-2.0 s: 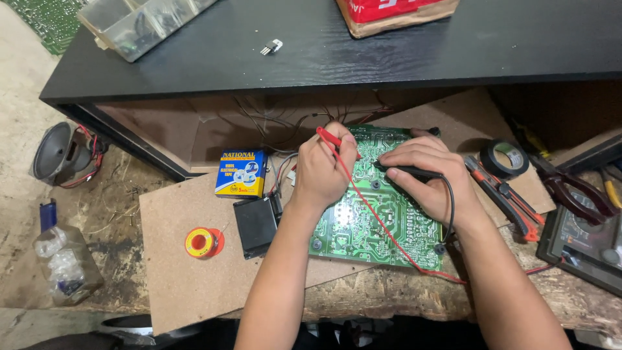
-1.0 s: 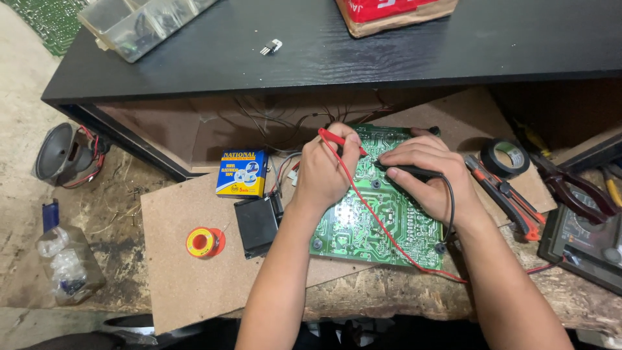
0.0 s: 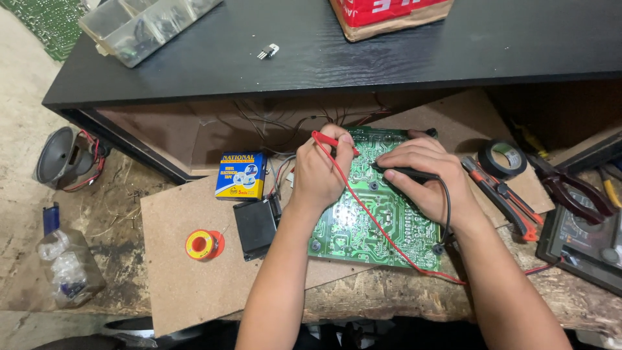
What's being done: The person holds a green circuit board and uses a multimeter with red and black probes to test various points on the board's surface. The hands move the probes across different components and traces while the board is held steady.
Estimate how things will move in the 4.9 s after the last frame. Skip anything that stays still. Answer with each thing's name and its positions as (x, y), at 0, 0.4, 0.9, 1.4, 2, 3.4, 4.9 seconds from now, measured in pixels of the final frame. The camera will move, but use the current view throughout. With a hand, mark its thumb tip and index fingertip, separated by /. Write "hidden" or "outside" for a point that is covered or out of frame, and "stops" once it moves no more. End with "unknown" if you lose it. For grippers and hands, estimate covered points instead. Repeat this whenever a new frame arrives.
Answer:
right hand: (382, 171)/(378, 167) (383, 171)/(378, 167) (382, 171)/(378, 166) (383, 171)/(378, 167) (391, 164)/(386, 156) (388, 162)/(374, 149) (391, 160)/(379, 147)

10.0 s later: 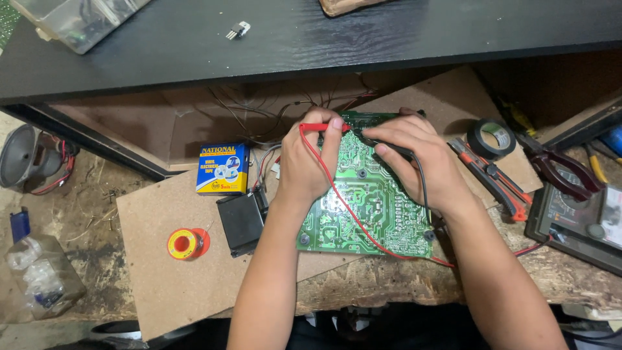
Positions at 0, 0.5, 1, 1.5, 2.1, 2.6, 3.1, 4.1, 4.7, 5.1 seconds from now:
black multimeter probe: (388, 146) (389, 147) (390, 146) (396, 144) (409, 154) (412, 155) (414, 149) (427, 146) (433, 147) (432, 147)
right hand: (377, 146)/(364, 134) (378, 145)/(365, 134) (380, 146)/(365, 136) (387, 141)/(372, 133) (402, 147)/(392, 154) (404, 146)/(395, 158) (404, 139)/(398, 154) (414, 132)/(407, 155) (420, 132)/(414, 157) (421, 131)/(414, 156)

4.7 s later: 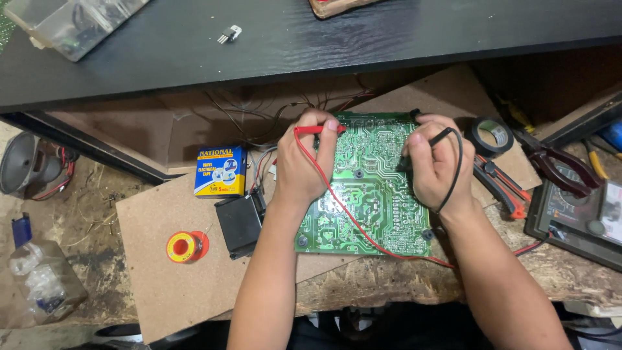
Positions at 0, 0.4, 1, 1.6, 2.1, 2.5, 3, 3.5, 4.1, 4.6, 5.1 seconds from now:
right hand: (414, 132)/(409, 157) (415, 130)/(409, 155) (414, 131)/(408, 155) (415, 129)/(410, 154) (415, 130)/(409, 152) (415, 131)/(411, 155) (413, 133)/(410, 157) (408, 135)/(407, 157) (412, 131)/(408, 151) (414, 130)/(411, 147) (426, 124)/(419, 148)

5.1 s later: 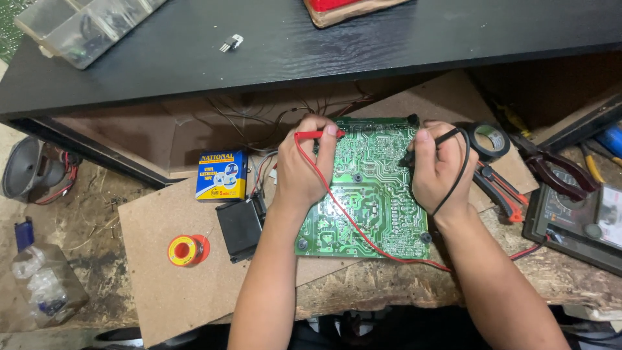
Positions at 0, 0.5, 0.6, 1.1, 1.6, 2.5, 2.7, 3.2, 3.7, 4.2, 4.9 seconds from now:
black multimeter probe: (431, 145) (424, 140) (424, 141) (416, 148) (391, 149) (380, 152) stops
right hand: (424, 129)/(416, 153) (421, 127)/(414, 143) (418, 127)/(413, 142) (400, 139)/(400, 143) (387, 148)/(375, 136) (377, 154)/(364, 140) (376, 154)/(364, 141) (377, 153)/(363, 143) (381, 153)/(365, 142) (378, 155)/(364, 143) (375, 156)/(364, 144)

